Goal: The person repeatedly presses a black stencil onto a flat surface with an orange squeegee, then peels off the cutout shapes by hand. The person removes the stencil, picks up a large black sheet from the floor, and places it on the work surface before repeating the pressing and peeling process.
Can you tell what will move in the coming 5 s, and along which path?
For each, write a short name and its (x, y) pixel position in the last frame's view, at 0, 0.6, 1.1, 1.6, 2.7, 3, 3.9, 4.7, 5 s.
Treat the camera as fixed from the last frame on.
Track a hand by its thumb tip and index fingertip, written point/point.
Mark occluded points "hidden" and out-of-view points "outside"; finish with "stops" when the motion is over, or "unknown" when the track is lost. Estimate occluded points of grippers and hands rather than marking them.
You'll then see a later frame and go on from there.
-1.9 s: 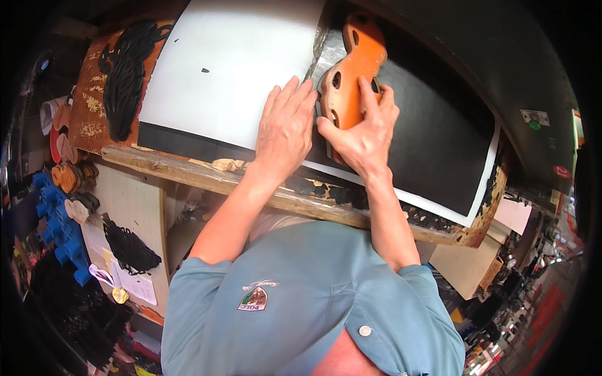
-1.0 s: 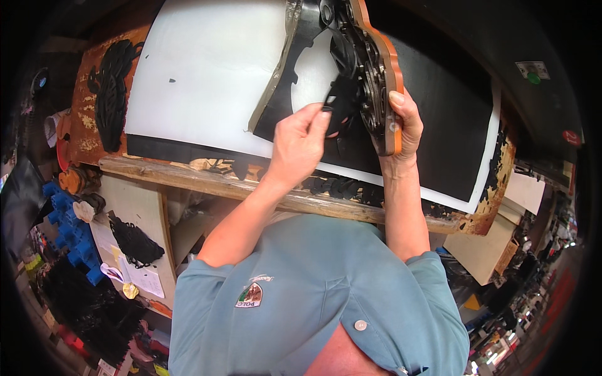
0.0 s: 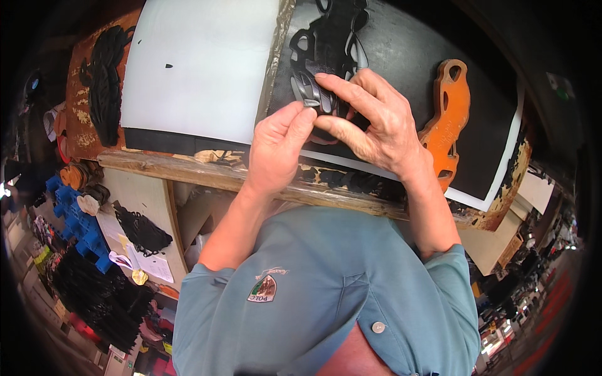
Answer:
orange cutting die: (446, 127) (446, 127) (446, 127) (446, 127) (439, 129) (438, 125) (406, 69) (375, 84) (375, 84)
black perforated cutout piece: (326, 61) (276, 86) (159, 86) (104, 76) hidden hidden hidden hidden hidden
white cutting board: (282, 80) (282, 80) (282, 80) (282, 80) (282, 80) (282, 80) (282, 80) (342, 108) (354, 147)
worn wooden sliding press table: (287, 186) (287, 186) (287, 186) (287, 186) (287, 186) (287, 186) (287, 186) (336, 183) (355, 197)
left hand: (314, 114)/(332, 110) (215, 132)/(230, 135) (91, 117)/(108, 115) (87, 119)/(95, 113) (366, 186)/(383, 158) (352, 128)/(364, 108) (350, 122)/(361, 104) (327, 176)/(328, 179) (321, 158)/(311, 169)
right hand: (327, 124)/(325, 79) (483, 38)/(477, 42) (470, 28)/(463, 30) (467, 31)/(460, 34) (399, 167)/(446, 127) (409, 164)/(457, 116) (382, 127)/(419, 88) (411, 159)/(418, 155) (522, 179)/(515, 179)

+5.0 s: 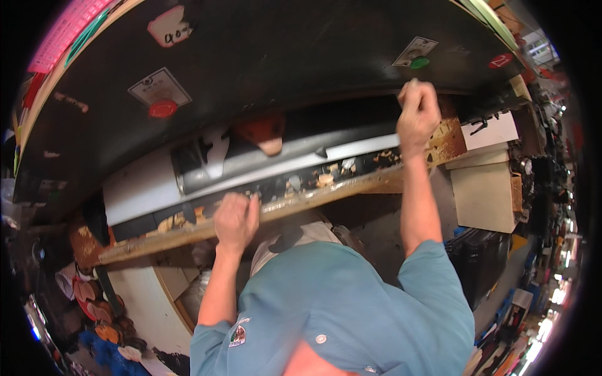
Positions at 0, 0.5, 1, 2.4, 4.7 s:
orange cutting die: (262, 130) hidden hidden (299, 135) (351, 142)
black perforated cutout piece: hidden hidden hidden (295, 150) (227, 189)
white cutting board: (249, 160) (250, 139) (264, 180) stops
worn wooden sliding press table: (282, 202) (273, 187) (302, 245) stops
left hand: (253, 197)/(248, 206) (247, 175)/(238, 190) (251, 169)/(241, 181) (260, 161)/(254, 146) (197, 222)/(203, 218)
right hand: (399, 83)/(397, 91) (363, 140)/(366, 144) (363, 136)/(365, 137) (299, 154)/(300, 121) (359, 79)/(363, 87)

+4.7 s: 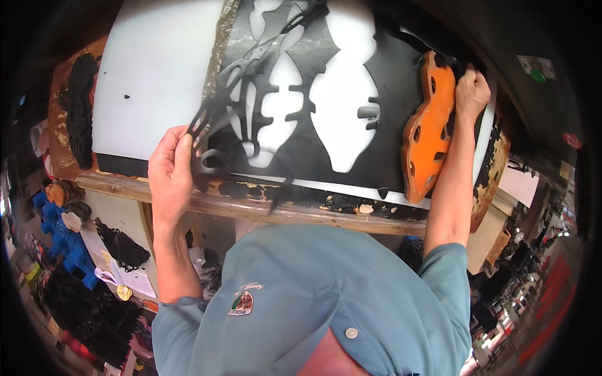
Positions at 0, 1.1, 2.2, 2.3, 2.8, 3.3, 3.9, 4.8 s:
orange cutting die: (429, 127) (429, 127) (426, 105) (425, 105) (461, 141) (464, 140) (456, 123) (415, 79)
black perforated cutout piece: (246, 99) (88, 102) hidden hidden hidden hidden hidden hidden
left hand: (187, 135)/(198, 130) (73, 140)/(80, 140) (361, 133)/(375, 115) (356, 128)/(371, 115) (407, 124)/(416, 106) (404, 146)/(419, 131) (382, 197)/(387, 194) (347, 179)/(357, 170)
right hand: (473, 65)/(469, 73) (471, 67)/(472, 69) (392, 151)/(439, 116) (394, 152)/(435, 116) (457, 183)/(466, 140) (458, 184)/(471, 141) (446, 168)/(463, 125) (390, 124)/(415, 91)

